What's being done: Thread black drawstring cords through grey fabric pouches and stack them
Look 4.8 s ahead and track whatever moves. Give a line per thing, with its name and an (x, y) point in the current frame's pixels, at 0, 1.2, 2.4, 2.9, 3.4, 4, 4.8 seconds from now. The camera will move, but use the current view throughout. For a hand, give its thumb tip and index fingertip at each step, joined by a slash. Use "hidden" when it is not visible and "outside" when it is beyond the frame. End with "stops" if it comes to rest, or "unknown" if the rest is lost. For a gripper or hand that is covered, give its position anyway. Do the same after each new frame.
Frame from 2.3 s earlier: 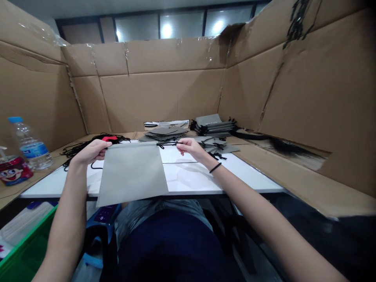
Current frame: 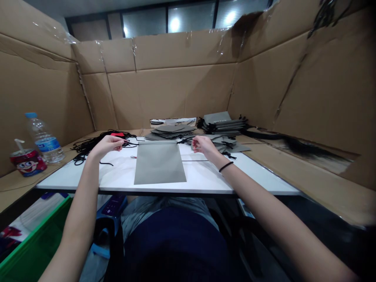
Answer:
grey fabric pouch with black drawstring: (160, 163) (161, 168) (162, 168) (166, 170) (168, 170) (168, 171) (164, 176)
left hand: (126, 143)/(127, 144) (124, 154)/(123, 156) (127, 155)/(126, 155) (127, 162)/(129, 160) (125, 165)/(126, 165) (128, 164)/(128, 164) (170, 148)/(168, 152)
right hand: (192, 140)/(194, 142) (190, 148)/(191, 150) (190, 147)/(191, 149) (190, 147)/(190, 150) (193, 150)/(194, 152) (192, 154)/(189, 151) (175, 147)/(174, 148)

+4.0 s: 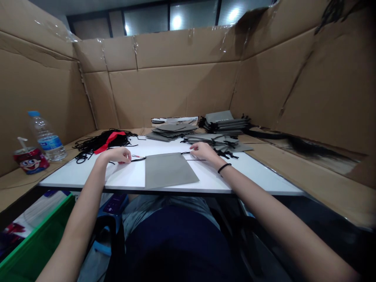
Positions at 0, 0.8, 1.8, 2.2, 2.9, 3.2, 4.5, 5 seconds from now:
grey fabric pouch with black drawstring: (169, 170) (166, 175) (162, 157) (164, 158) (165, 155) (165, 154) (167, 150) (168, 149)
left hand: (129, 163)/(129, 162) (172, 147)/(169, 151) (170, 147)/(168, 152) (170, 149)/(168, 153) stops
right hand: (193, 153)/(191, 150) (177, 146)/(176, 147) (183, 148)/(181, 146) (183, 148)/(180, 148) (189, 144)/(187, 146) (190, 144)/(188, 146) (188, 141)/(185, 141) (190, 139)/(187, 140)

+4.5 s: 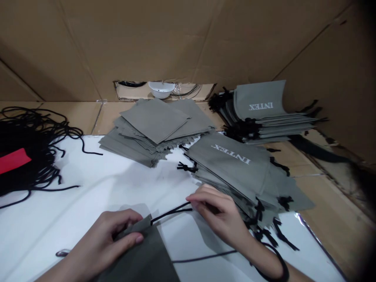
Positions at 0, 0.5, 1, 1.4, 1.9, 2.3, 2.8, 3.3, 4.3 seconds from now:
left hand: (143, 233)/(142, 232) (144, 233)/(143, 234) (143, 234)/(142, 233) (141, 235)/(143, 233) (144, 236)/(146, 232) (143, 234)/(144, 239) (143, 231)/(139, 241) (143, 232)/(139, 241) (143, 231)/(144, 238)
right hand: (195, 200)/(186, 202) (198, 195)/(191, 197) (191, 214)/(180, 198) (186, 210)/(180, 204) (173, 222)/(167, 220) (184, 213)/(175, 219) (188, 206)/(180, 212) (182, 208)/(178, 211) (183, 206)/(180, 208)

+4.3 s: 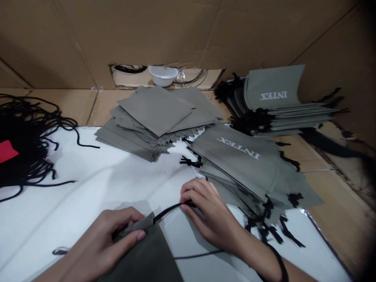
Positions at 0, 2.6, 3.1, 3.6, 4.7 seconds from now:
grey fabric pouch with black drawstring: (146, 260) (129, 231) (130, 226) (128, 239) (162, 263)
left hand: (144, 229)/(144, 235) (57, 198)/(55, 194) (37, 193)/(24, 196) (45, 201)/(38, 202) (98, 242)/(94, 237)

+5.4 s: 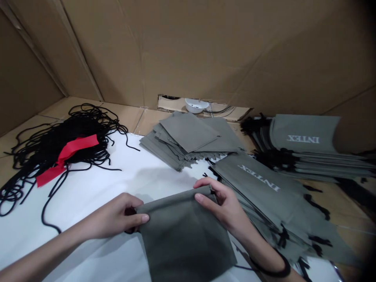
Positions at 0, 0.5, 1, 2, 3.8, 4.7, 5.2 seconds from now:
grey fabric pouch with black drawstring: (185, 239) (170, 244) (164, 241) (146, 247) (168, 242) (169, 236) (168, 238)
left hand: (151, 216)/(139, 226) (146, 206)/(134, 219) (142, 206)/(130, 220) (137, 207)/(112, 225) unknown
right hand: (193, 194)/(193, 189) (188, 207)/(199, 218) (187, 209)/(199, 222) (176, 218)/(194, 232) (198, 222)/(221, 242) (191, 196)/(194, 203) (189, 198)/(194, 209)

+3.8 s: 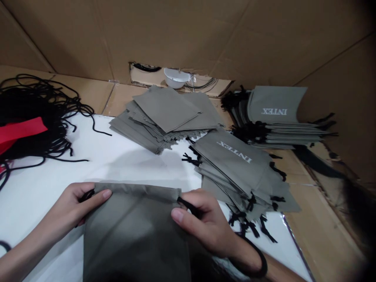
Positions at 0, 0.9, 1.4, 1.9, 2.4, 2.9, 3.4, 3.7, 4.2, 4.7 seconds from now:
grey fabric pouch with black drawstring: (136, 239) (143, 226) (142, 229) (151, 214) (157, 203) (158, 203) (160, 201) (161, 202) (162, 202) (146, 212)
right hand: (171, 210)/(196, 224) (170, 179)/(173, 185) (167, 181)/(173, 190) unknown

